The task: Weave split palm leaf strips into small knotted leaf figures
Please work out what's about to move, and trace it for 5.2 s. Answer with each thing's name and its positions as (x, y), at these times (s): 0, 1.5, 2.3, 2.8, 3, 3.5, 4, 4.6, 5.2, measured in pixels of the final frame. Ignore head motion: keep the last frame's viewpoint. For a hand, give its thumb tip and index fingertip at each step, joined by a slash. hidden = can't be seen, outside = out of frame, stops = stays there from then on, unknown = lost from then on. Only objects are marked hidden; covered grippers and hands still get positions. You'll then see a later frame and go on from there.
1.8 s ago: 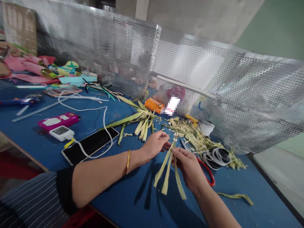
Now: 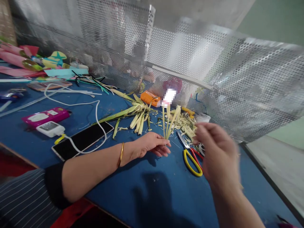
split palm leaf strips being knotted: (167, 134) (162, 131) (166, 135) (168, 136) (164, 136) (156, 137) (163, 137) (169, 141) (165, 142)
left hand: (171, 142)/(170, 147) (165, 130)/(167, 132) (170, 141)/(169, 146) (171, 138)/(171, 147) (164, 132)/(165, 138) (159, 127)/(160, 131) (169, 137)/(165, 143) (174, 146)/(169, 150) (168, 140)/(167, 147)
right hand: (197, 137)/(195, 132) (169, 140)/(166, 142) (172, 134)/(176, 146) (176, 131)/(176, 137) (168, 142)/(164, 144) (163, 148)/(156, 145) (174, 134)/(171, 136) (173, 133)/(175, 140) (171, 135)/(177, 147)

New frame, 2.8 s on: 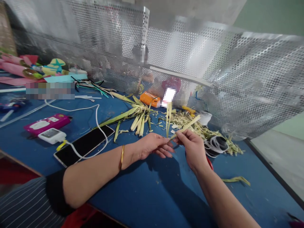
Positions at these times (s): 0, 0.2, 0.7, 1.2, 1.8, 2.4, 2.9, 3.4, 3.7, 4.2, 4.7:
split palm leaf strips being knotted: (169, 137) (165, 137) (158, 138) (165, 137) (170, 141) (167, 143) (169, 149) (167, 144) (166, 142) (161, 136) (162, 135)
left hand: (172, 138)/(173, 147) (165, 132)/(167, 139) (160, 127)/(161, 132) (170, 138)/(167, 143) (176, 146)/(171, 151) (170, 141)/(168, 147) (175, 153)/(169, 161) (172, 140)/(172, 149) (169, 138)/(173, 146) (162, 130)/(167, 135) (163, 132)/(167, 138)
right hand: (177, 131)/(178, 137) (170, 143)/(165, 145) (164, 149)/(158, 146) (175, 134)/(172, 136) (174, 133)/(176, 140) (172, 135)/(179, 147) (168, 140)/(169, 144) (173, 140)/(170, 142) (177, 137)/(174, 137) (156, 150)/(158, 157) (149, 155)/(153, 166)

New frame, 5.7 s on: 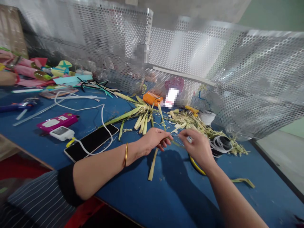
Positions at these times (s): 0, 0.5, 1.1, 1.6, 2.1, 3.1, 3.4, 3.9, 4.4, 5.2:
split palm leaf strips being knotted: (168, 136) (169, 143) (162, 138) (162, 138) (164, 137) (169, 141) (170, 139) (169, 139) (164, 134) (171, 136)
left hand: (170, 134)/(173, 141) (172, 143)/(172, 148) (163, 130)/(166, 130) (162, 131)/(166, 131) (166, 134)/(167, 136) (169, 141)/(168, 143) (168, 140)/(170, 142) (169, 137)/(166, 141) (164, 131)/(162, 135) (169, 134)/(167, 142)
right hand: (180, 135)/(180, 140) (174, 139)/(172, 142) (161, 152)/(158, 150) (162, 148)/(162, 148) (164, 149)/(161, 149) (174, 142)/(169, 144) (181, 131)/(178, 142) (169, 137)/(173, 146) (169, 145)/(163, 136) (177, 135)/(174, 138)

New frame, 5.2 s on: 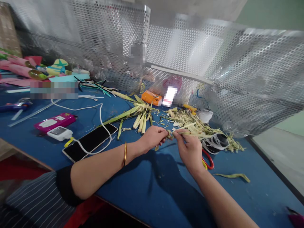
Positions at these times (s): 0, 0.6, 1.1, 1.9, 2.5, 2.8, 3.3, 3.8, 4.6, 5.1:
split palm leaf strips being knotted: (170, 134) (170, 136) (173, 136) (171, 136) (172, 137) (172, 137) (171, 139) (174, 145) (177, 153) (179, 156)
left hand: (168, 133)/(166, 140) (169, 135)/(169, 137) (173, 139)/(172, 137) (171, 134)/(171, 135) (171, 133)/(171, 135) (171, 133)/(171, 136) (172, 137)/(172, 137) (173, 146)/(174, 151) (178, 156)/(176, 159) (179, 160)/(177, 163)
right hand: (176, 133)/(173, 137) (172, 135)/(176, 141) (172, 135)/(176, 142) (188, 127)/(183, 131) (178, 139)/(182, 151) (180, 141)/(183, 152) (176, 138)/(177, 140) (173, 138)/(175, 142) (179, 131)/(180, 137) (188, 126)/(187, 130)

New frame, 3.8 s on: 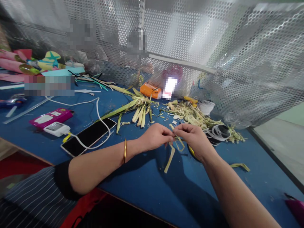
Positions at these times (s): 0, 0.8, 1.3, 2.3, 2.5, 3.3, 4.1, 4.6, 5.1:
split palm leaf strips being knotted: (173, 137) (177, 145) (178, 148) (171, 133) (171, 131) (166, 129) (166, 128) (169, 124) (168, 127)
left hand: (173, 139)/(173, 143) (178, 148)/(176, 151) (179, 153)/(177, 155) (174, 133)/(171, 136) (173, 128)/(170, 132) (171, 126)/(170, 126) (170, 127)/(169, 125) (169, 120)/(170, 124) (169, 124)/(169, 128)
right hand: (173, 130)/(174, 134) (178, 123)/(180, 129) (188, 118)/(187, 122) (181, 128)/(180, 132) (182, 125)/(179, 122) (162, 141)/(161, 142) (155, 151)/(157, 154) (176, 126)/(176, 124) (173, 131)/(173, 138)

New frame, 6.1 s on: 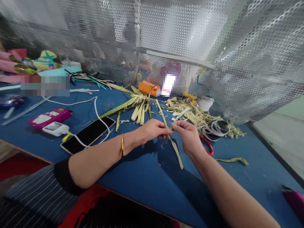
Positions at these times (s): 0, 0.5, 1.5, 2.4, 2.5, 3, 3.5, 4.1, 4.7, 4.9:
split palm leaf strips being knotted: (170, 133) (171, 135) (166, 124) (167, 123) (167, 124) (170, 127) (171, 128) (169, 125) stops
left hand: (174, 134)/(171, 137) (173, 138)/(171, 144) (167, 118)/(169, 125) (168, 119)/(168, 123) (168, 119)/(168, 123) (172, 126)/(170, 131) (171, 127)/(171, 129) (170, 122)/(171, 126) (170, 124)/(170, 121) (169, 124)/(169, 120)
right hand: (172, 124)/(175, 131) (170, 126)/(171, 130) (170, 128)/(170, 130) (172, 129)/(174, 136) (171, 129)/(174, 136) (173, 122)/(174, 127) (175, 123)/(178, 129) (177, 120)/(177, 126) (164, 130)/(165, 138) (165, 132)/(169, 138)

